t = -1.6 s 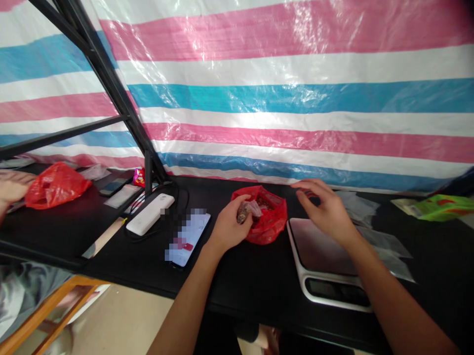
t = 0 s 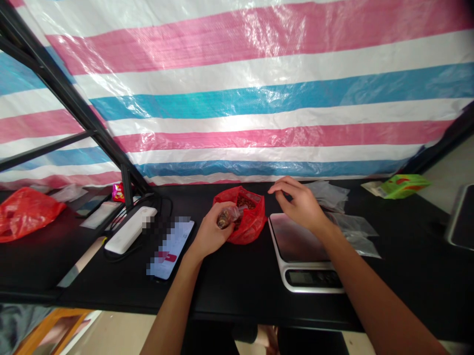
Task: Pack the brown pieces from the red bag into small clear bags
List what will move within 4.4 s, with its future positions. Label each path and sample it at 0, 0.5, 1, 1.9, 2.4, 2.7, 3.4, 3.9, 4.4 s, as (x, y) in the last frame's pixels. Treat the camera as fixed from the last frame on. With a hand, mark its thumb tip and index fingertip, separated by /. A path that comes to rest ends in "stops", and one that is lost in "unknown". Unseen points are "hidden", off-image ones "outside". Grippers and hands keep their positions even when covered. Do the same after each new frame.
small clear zip bag: (227, 215) (229, 218) (227, 217) (303, 227) (309, 233) (309, 233) (309, 233) (245, 217) (227, 209)
left hand: (232, 223)/(234, 207) (234, 221)/(236, 210) (233, 215)/(232, 206) (220, 209)/(230, 203) (224, 209)/(234, 213) (225, 210)/(235, 215) (227, 209)/(236, 216) (242, 219)/(241, 208) (230, 214)/(229, 203)
right hand: (278, 192)/(269, 195) (276, 194)/(267, 197) (275, 195)/(265, 199) (286, 205)/(290, 210) (293, 209)/(288, 208) (295, 209)/(291, 209) (295, 212)/(299, 217) (255, 209)/(253, 211) (256, 205)/(248, 194)

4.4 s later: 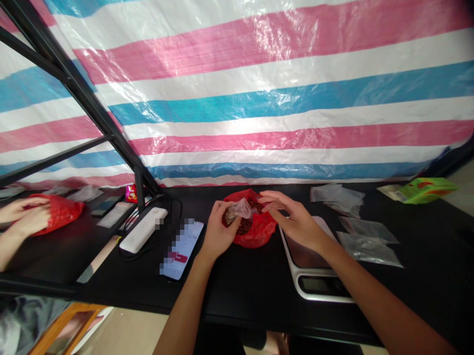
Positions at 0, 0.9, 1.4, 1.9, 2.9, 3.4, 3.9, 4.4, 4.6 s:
small clear zip bag: (237, 211) (235, 220) (235, 218) (243, 222) (315, 246) (315, 246) (316, 245) (254, 220) (237, 207)
left hand: (240, 216)/(239, 205) (234, 222)/(238, 220) (235, 222)/(240, 217) (249, 224)/(251, 222) (236, 214)/(246, 216) (238, 215)/(247, 220) (236, 215)/(244, 223) (257, 226)/(255, 213) (240, 213)/(240, 208)
right hand: (267, 208)/(259, 196) (265, 215)/(256, 216) (266, 214)/(258, 216) (259, 225)/(246, 216) (303, 209)/(293, 201) (303, 221)/(290, 212) (302, 225)/(295, 221) (270, 224)/(276, 226) (268, 218)/(263, 212)

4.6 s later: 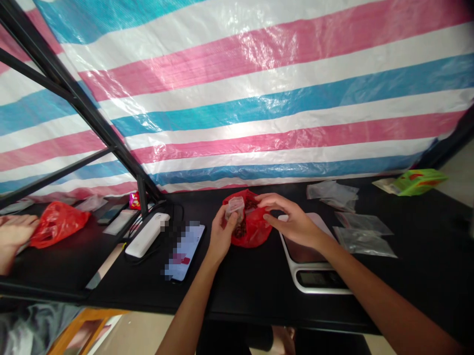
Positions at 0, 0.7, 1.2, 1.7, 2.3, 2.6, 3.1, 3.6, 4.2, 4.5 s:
small clear zip bag: (235, 208) (234, 220) (234, 221) (235, 219) (235, 221) (236, 222) (237, 220) (244, 228) (307, 239) (307, 239)
left hand: (238, 213)/(239, 209) (229, 226)/(234, 221) (232, 225)/(236, 219) (234, 222)/(236, 221) (236, 224)/(239, 226) (240, 223)/(241, 226) (242, 222)/(243, 221) (255, 234)/(253, 224) (239, 219)/(246, 214) (237, 218)/(246, 216)
right hand: (264, 217)/(259, 211) (259, 225)/(257, 225) (261, 222)/(260, 223) (263, 220)/(261, 223) (264, 219)/(262, 223) (263, 220)/(261, 224) (263, 220)/(258, 221) (257, 228)/(250, 226) (288, 208)/(291, 212) (294, 193)/(297, 202)

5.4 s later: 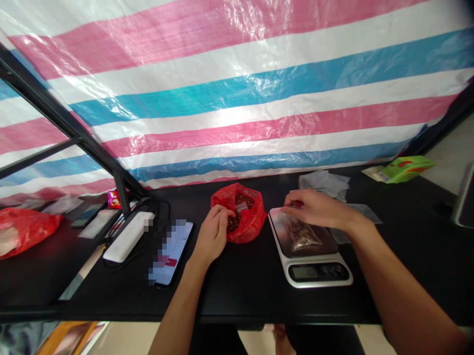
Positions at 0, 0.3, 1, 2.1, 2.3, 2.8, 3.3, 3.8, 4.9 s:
small clear zip bag: (300, 233) (271, 194) (263, 203) (266, 202) (265, 202) (266, 203) (268, 203) (268, 206) (271, 203)
left hand: (225, 214)/(236, 217) (266, 200)/(266, 190) (264, 197)/(268, 197) (262, 196)/(266, 197) (260, 195)/(264, 197) (261, 194)/(264, 198) (263, 195)/(264, 201) (265, 197)/(265, 200) (267, 195)/(267, 197)
right hand: (281, 208)/(288, 214) (279, 194)/(281, 197) (272, 193)/(270, 185) (268, 194)/(268, 182) (268, 194)/(269, 181) (266, 196)/(267, 184) (267, 197)/(266, 184) (265, 199)/(263, 189) (269, 194)/(269, 182)

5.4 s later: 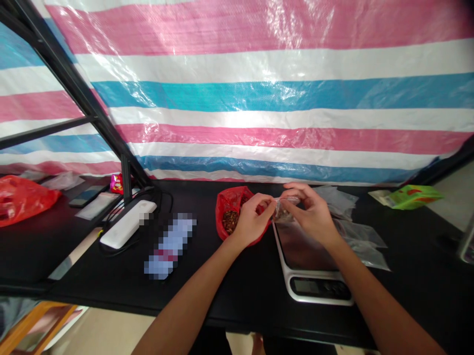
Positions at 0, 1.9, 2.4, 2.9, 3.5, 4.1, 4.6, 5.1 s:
small clear zip bag: (282, 209) (277, 193) stops
small clear zip bag: hidden (240, 195) (227, 191) (233, 194) (224, 188) (242, 192) (241, 191) (221, 186)
small clear scoop cup: hidden hidden (245, 210) (256, 202) (249, 209) (252, 188) (250, 188) (253, 193)
red plastic bag of brown pieces: (234, 213) (234, 213) (234, 213) (247, 221) (250, 221) stops
left hand: (276, 202)/(276, 204) (242, 182)/(236, 173) (238, 207)/(233, 182) (237, 198)/(242, 190) (234, 191)/(229, 181) (239, 197)/(247, 178) (255, 197)/(249, 177) (229, 185)/(224, 187)
right hand: (281, 200)/(283, 187) (277, 210)/(276, 214) (248, 213)/(242, 209) (259, 205)/(255, 201) (249, 213)/(241, 211) (253, 195)/(248, 189) (253, 193)/(242, 188) (259, 195)/(246, 193)

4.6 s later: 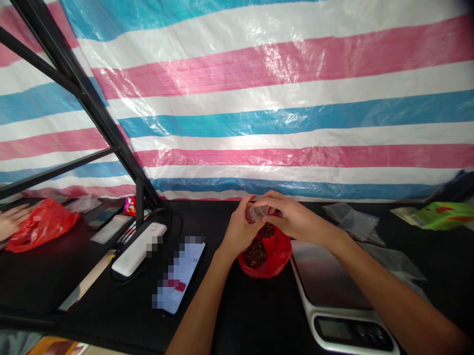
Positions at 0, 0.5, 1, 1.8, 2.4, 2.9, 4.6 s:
small clear zip bag: (251, 213) (231, 208) (243, 228) (237, 220) (239, 214) (255, 221) (250, 227)
small clear scoop cup: (260, 211) (263, 216) (269, 236) (266, 242) (265, 224) hidden hidden
left hand: (266, 219)/(258, 198) (238, 206)/(233, 208) (249, 246)/(244, 230) (251, 222)/(249, 221) (242, 219)/(244, 214) (260, 226)/(259, 217) (259, 236)/(251, 228)
right hand: (263, 216)/(252, 211) (270, 218)/(257, 216) (281, 239)/(268, 238) (276, 249)/(268, 246) (269, 231)/(261, 225) unknown

